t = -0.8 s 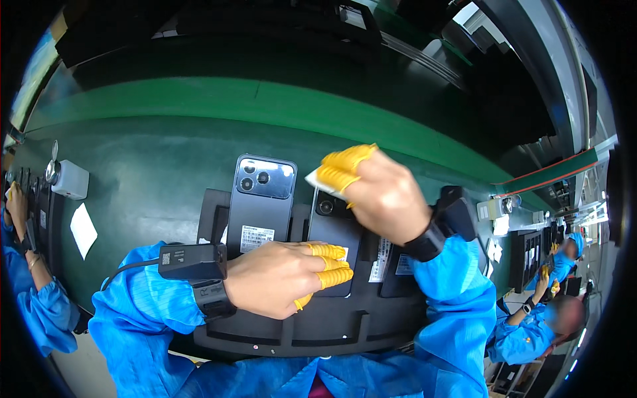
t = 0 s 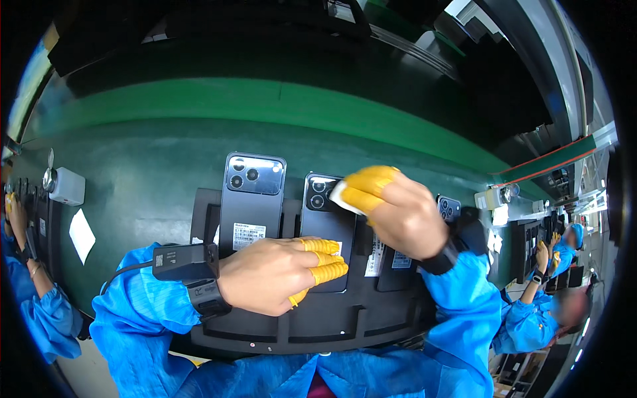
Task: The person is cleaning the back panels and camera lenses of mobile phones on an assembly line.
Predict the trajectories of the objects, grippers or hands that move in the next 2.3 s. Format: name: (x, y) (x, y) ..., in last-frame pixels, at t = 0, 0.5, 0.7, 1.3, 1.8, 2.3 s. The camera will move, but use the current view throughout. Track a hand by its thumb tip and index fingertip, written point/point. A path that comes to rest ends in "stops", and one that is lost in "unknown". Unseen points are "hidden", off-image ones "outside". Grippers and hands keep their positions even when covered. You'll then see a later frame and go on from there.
white cleaning wipe: (342, 197) (313, 217) (357, 211) (332, 228) (349, 191) (339, 236)
left hand: (299, 286)/(341, 265) (288, 292)/(328, 268) (296, 288)/(337, 265) (293, 289)/(336, 266) (299, 285)/(342, 264) (287, 287)/(329, 267)
right hand: (365, 210)/(353, 198) (347, 247)/(324, 226) (376, 228)/(363, 213) (352, 249)/(344, 236) (373, 200)/(365, 194) (366, 257)/(349, 240)

